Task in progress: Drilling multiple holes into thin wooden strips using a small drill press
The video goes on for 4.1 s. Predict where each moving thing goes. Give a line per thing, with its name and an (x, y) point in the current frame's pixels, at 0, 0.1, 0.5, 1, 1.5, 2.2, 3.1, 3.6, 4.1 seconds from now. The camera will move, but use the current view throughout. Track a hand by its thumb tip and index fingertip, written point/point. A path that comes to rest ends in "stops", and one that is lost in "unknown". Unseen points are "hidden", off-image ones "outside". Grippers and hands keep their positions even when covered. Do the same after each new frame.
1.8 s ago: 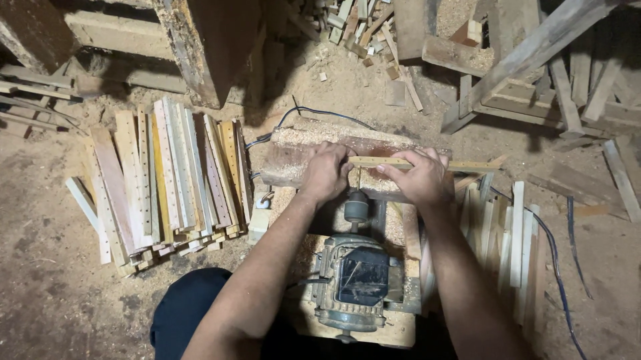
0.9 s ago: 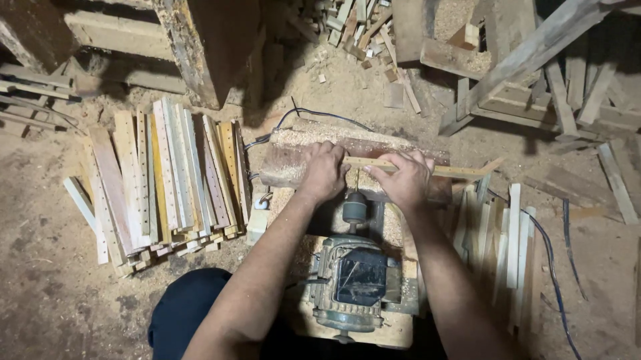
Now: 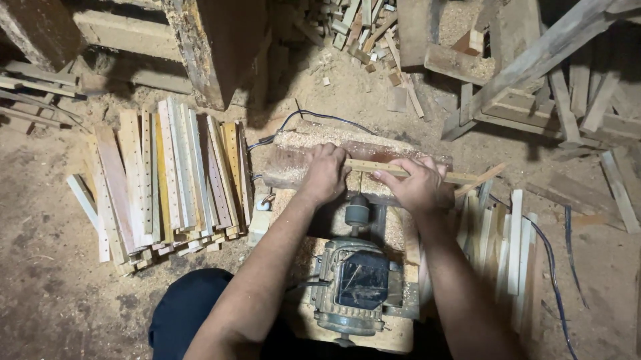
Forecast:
yellowish wooden strip: (404, 171) (402, 171) (401, 173) (392, 168) (390, 170) (378, 167) (363, 165) (362, 166) (354, 164)

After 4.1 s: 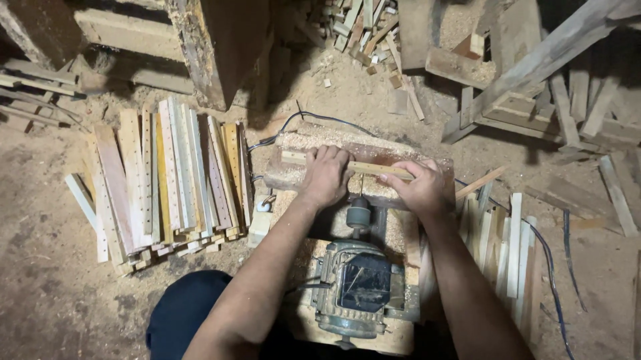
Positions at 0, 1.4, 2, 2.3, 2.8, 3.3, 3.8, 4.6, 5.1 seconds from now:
yellowish wooden strip: (357, 167) (341, 164) (335, 162) (328, 160) (326, 162) (317, 160) (315, 160) (306, 157) (303, 158)
right hand: (385, 179)/(395, 170) (377, 179)/(384, 173) (378, 179)/(384, 169) (374, 177)/(380, 170) (373, 178)/(378, 171) (371, 176)/(375, 167) stops

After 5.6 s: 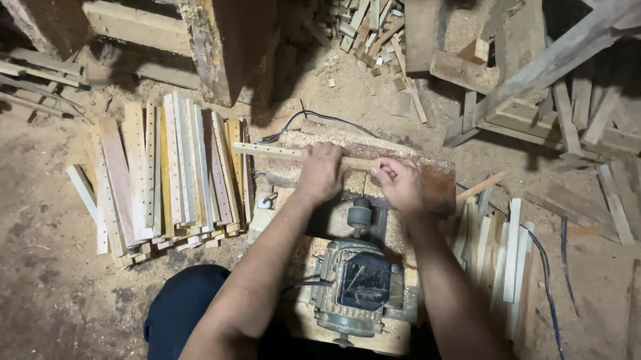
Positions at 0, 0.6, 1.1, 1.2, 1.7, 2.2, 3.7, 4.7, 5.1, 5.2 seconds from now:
yellowish wooden strip: (306, 156) (248, 133) (179, 162) (172, 161) (161, 162) stops
pale orange wooden strip: (481, 187) (481, 187) (481, 187) (481, 187) (481, 187) (481, 187) (514, 203) (413, 168) (422, 173) (427, 178)
left hand: (347, 172)/(346, 160) (234, 165)/(232, 162) (172, 160)/(172, 161) (156, 160)/(160, 157) (210, 146)/(207, 142) (399, 179)/(392, 172) (539, 235)/(513, 225) (347, 169)/(347, 157) (356, 175)/(357, 165) (357, 176)/(357, 166)
right hand: (375, 173)/(376, 166) (321, 173)/(323, 165) (160, 198)/(168, 200) (165, 196)/(167, 200) (208, 184)/(216, 183) (456, 211)/(461, 199) (510, 208)/(511, 207) (427, 169)/(423, 182) (384, 180)/(392, 162) (384, 181)/(393, 168)

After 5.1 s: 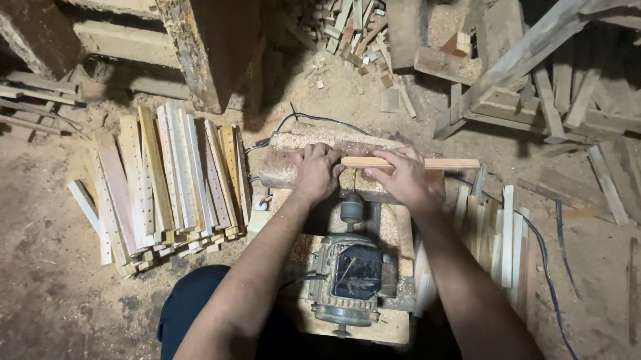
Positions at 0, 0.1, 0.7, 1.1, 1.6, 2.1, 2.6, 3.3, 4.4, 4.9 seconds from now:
pale orange wooden strip: (409, 163) (413, 167) (414, 170) (415, 171) (404, 167) (403, 170) (397, 167) (393, 170) (382, 169) (373, 165)
right hand: (369, 170)/(375, 153) (369, 171)/(376, 159) (372, 173)/(380, 161) (374, 175)/(381, 164) (371, 174)/(383, 161) (374, 174)/(383, 162) (380, 174)/(390, 161) (376, 176)/(386, 166) (376, 176)/(387, 166) (378, 173)/(390, 161)

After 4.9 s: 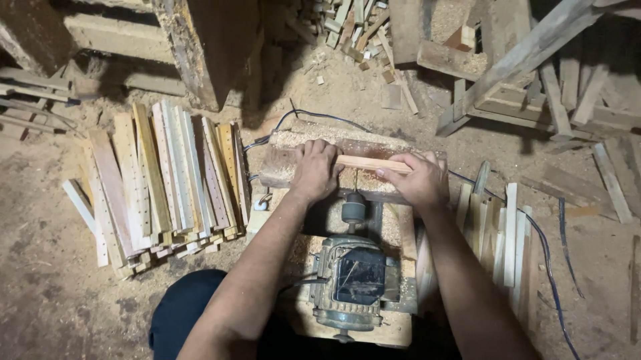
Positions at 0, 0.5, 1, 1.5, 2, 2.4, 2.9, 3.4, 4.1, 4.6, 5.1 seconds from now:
pale orange wooden strip: (375, 164) (370, 165) (361, 162) (359, 163) (351, 160) (347, 161) (345, 162) (335, 159) (333, 161) (321, 158) (321, 160)

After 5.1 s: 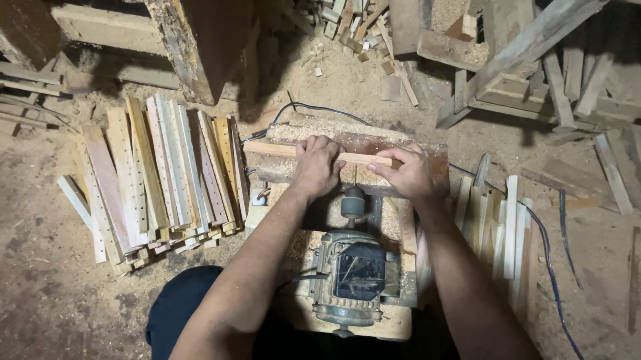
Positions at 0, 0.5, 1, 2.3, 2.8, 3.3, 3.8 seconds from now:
pale orange wooden strip: (319, 154) (311, 151) (308, 150) (297, 147) (296, 149) (294, 150) (329, 148)
left hand: (345, 164)/(340, 155) (338, 158)/(335, 149) (346, 162)/(342, 152) (346, 162)/(343, 152) (346, 162)/(342, 153) (345, 164)/(341, 156) (298, 155)/(295, 142)
right hand: (371, 168)/(379, 157) (377, 164)/(380, 150) (373, 166)/(378, 153) (370, 166)/(372, 154) (369, 165)/(370, 152) (367, 167)/(369, 155) (397, 150)/(397, 145)

